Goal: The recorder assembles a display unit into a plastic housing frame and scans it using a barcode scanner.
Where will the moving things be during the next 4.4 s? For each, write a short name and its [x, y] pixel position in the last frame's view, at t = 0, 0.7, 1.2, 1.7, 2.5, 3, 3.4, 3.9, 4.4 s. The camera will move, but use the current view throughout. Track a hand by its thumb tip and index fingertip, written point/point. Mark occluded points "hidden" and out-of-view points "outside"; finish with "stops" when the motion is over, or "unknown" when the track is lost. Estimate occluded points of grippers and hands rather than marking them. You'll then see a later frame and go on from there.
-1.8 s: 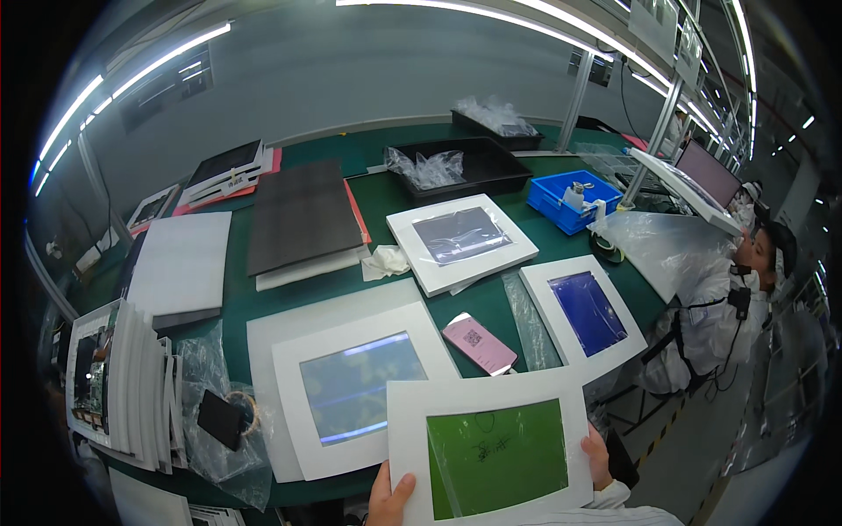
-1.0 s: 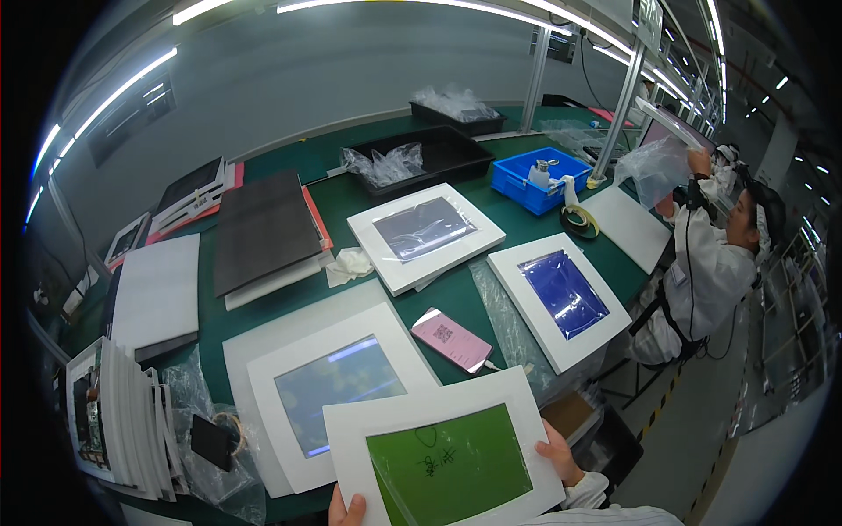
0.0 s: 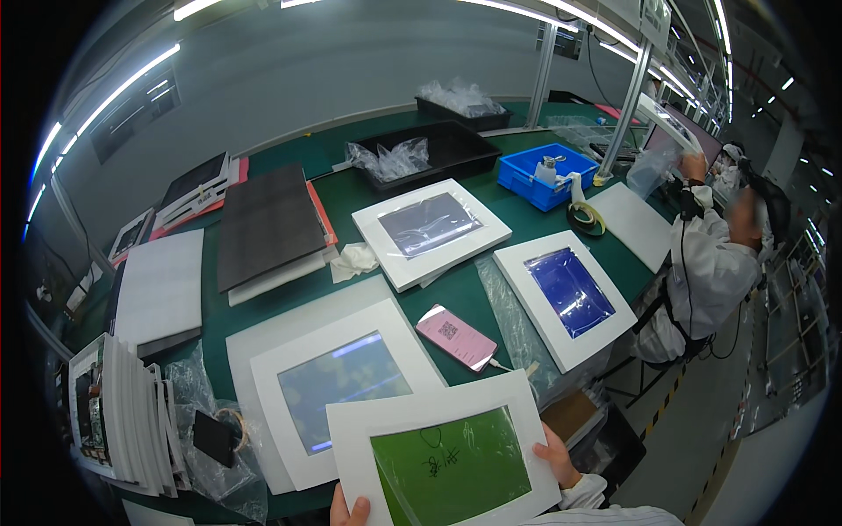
left hand: [367, 497]/[356, 473] [371, 503]/[359, 478] [372, 505]/[359, 480] [373, 504]/[360, 477] [362, 497]/[353, 477] [354, 486]/[353, 463] stops
right hand: [535, 443]/[524, 422] [531, 445]/[521, 423] [527, 447]/[517, 425] [522, 444]/[513, 426] [533, 438]/[522, 416] [544, 425]/[531, 403] stops

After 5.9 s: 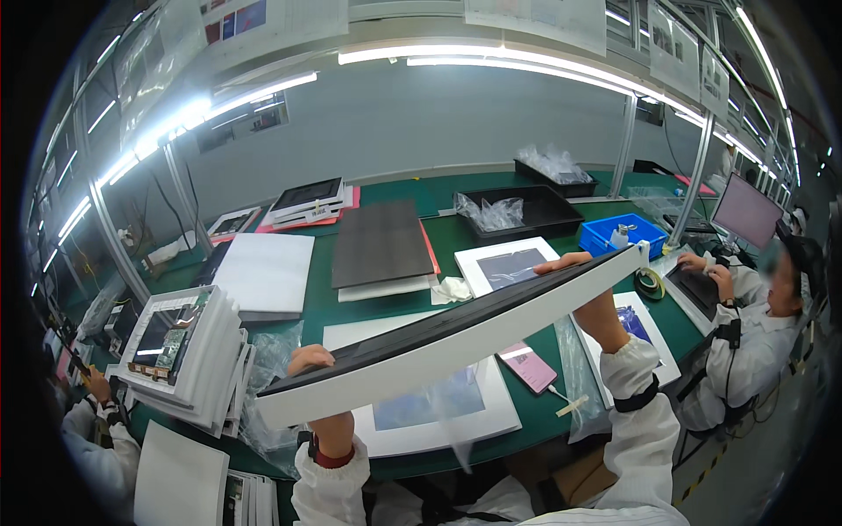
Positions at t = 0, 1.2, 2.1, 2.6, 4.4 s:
white-framed display unit with marked protective film: [460, 345] [484, 339] [517, 370] [540, 380] [567, 387]
left hand: [335, 368]/[327, 359] [392, 368]/[399, 358] [451, 413]/[409, 374] [488, 429]/[439, 379] [517, 442]/[478, 394]
right hand: [553, 283]/[557, 265] [563, 297]/[563, 279] [597, 324]/[594, 315] [622, 334]/[618, 328] unknown

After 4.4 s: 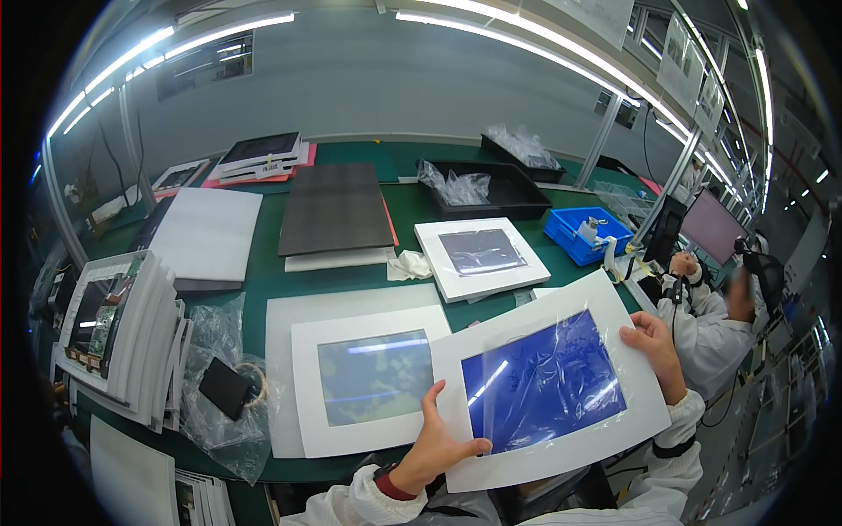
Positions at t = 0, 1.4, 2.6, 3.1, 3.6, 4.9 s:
white-framed display unit with marked protective film: [543, 383] [478, 392] [429, 386] [373, 279] [370, 298] [232, 343]
black plastic back panel: hidden [478, 384] [429, 383] [374, 273] [370, 295] [233, 342]
small black cover plate: hidden [449, 378] [411, 407] [312, 254] [333, 300] [232, 351]
left hand: [492, 442]/[442, 384] [356, 408]/[332, 404] [307, 423]/[301, 441] [242, 289]/[195, 256] [210, 332]/[267, 317] [157, 416]/[179, 396]

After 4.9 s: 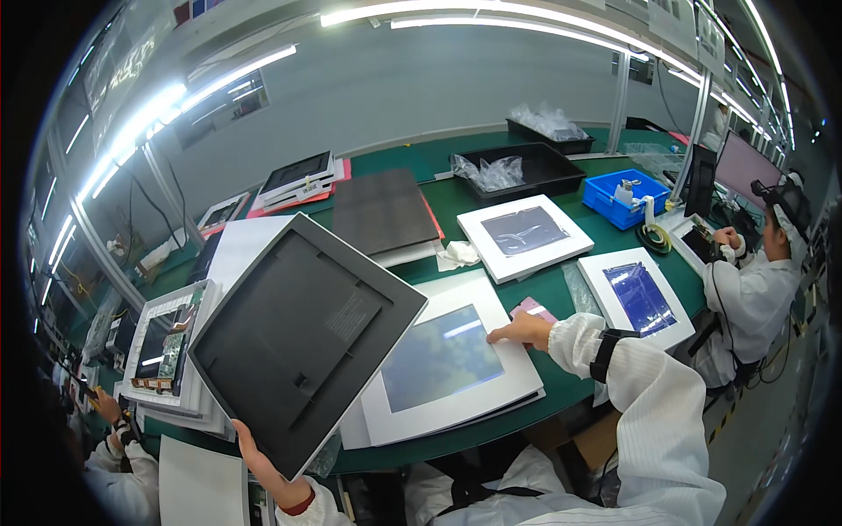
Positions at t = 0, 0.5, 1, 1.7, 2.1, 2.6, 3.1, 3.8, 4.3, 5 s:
white-framed display unit with marked protective film: [303, 346] [301, 340] [280, 340] [359, 390] [430, 390] [430, 392] [400, 385] [461, 397] [447, 392] [447, 391]
white-framed display unit with bare screen: [438, 356] [438, 357] [430, 344] [402, 218] [408, 218] [399, 219] stops
black plastic back panel: [303, 345] [301, 338] [280, 338] [359, 388] [429, 389] [430, 391] [399, 384] [460, 396] [446, 390] [446, 389]
small black cover plate: [303, 352] [299, 350] [280, 349] [362, 403] [420, 399] [422, 398] [414, 388] [476, 384] [463, 376] [462, 373]
left hand: [233, 419]/[254, 400] [235, 421]/[255, 403] [257, 446]/[232, 420] [285, 466]/[298, 456] [354, 439]/[363, 430] [368, 437]/[375, 426] [380, 488]/[372, 459] [487, 473]/[493, 462] [487, 466]/[488, 450] [476, 455]/[486, 439]
right hand: [488, 340]/[504, 337] [489, 340]/[510, 330] [488, 306]/[486, 300] [452, 214]/[451, 217] [466, 216]/[464, 224] [477, 453]/[482, 443] [485, 388]/[476, 378] [442, 332]/[434, 333] [462, 354]/[452, 345] [466, 347]/[456, 339]

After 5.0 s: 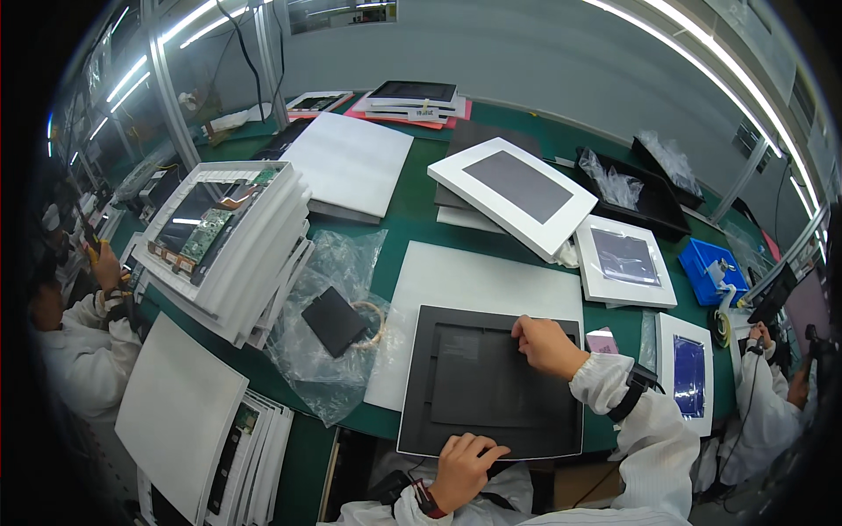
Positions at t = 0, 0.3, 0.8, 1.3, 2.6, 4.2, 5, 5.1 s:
black plastic back panel: [491, 381] [492, 383] [492, 382] [491, 380] [497, 385] [501, 380] [504, 379] [508, 378]
small black cover plate: [510, 371] [511, 373] [511, 370] [513, 369] [520, 378] [463, 275] stops
left hand: [487, 459]/[506, 449] [486, 461]/[505, 450] [486, 461]/[507, 452] [486, 460]/[506, 450] [492, 463]/[498, 449] [500, 456]/[489, 445] [518, 454]/[511, 443] [518, 453]/[513, 443]
right hand: [527, 347]/[521, 335] [529, 350]/[522, 340] [531, 344]/[522, 333] [531, 343]/[531, 339] [514, 358]/[514, 342] [559, 427]/[570, 430] [583, 412]/[595, 399] [590, 409]/[602, 390]

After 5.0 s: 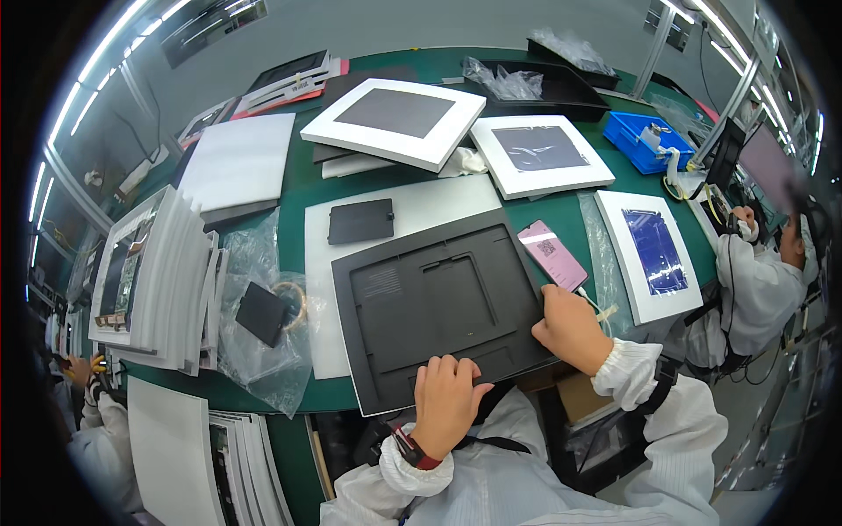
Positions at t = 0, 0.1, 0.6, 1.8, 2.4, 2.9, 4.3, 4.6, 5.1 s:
white-framed display unit with marked protective film: [441, 313] [443, 309] [478, 305] [478, 305] [435, 314] [435, 308] [434, 299] [497, 240] [484, 360]
black plastic back panel: [441, 310] [442, 307] [422, 285] [434, 294] [437, 312] [434, 309] [436, 298] hidden hidden
left hand: [488, 385]/[474, 375] [486, 383]/[474, 375] [442, 390]/[424, 390] [455, 397]/[441, 391] [446, 388]/[435, 378] [372, 356]/[348, 342] [365, 390]/[342, 358] [368, 339]/[333, 319] [375, 361]/[352, 360]
right hand: [543, 318]/[551, 300] [549, 313]/[555, 287] [577, 295]/[576, 274] [571, 320]/[560, 305] [526, 314]/[533, 282] [532, 309]/[537, 282] [545, 294]/[548, 278] [640, 218]/[606, 188] [605, 322]/[574, 323]

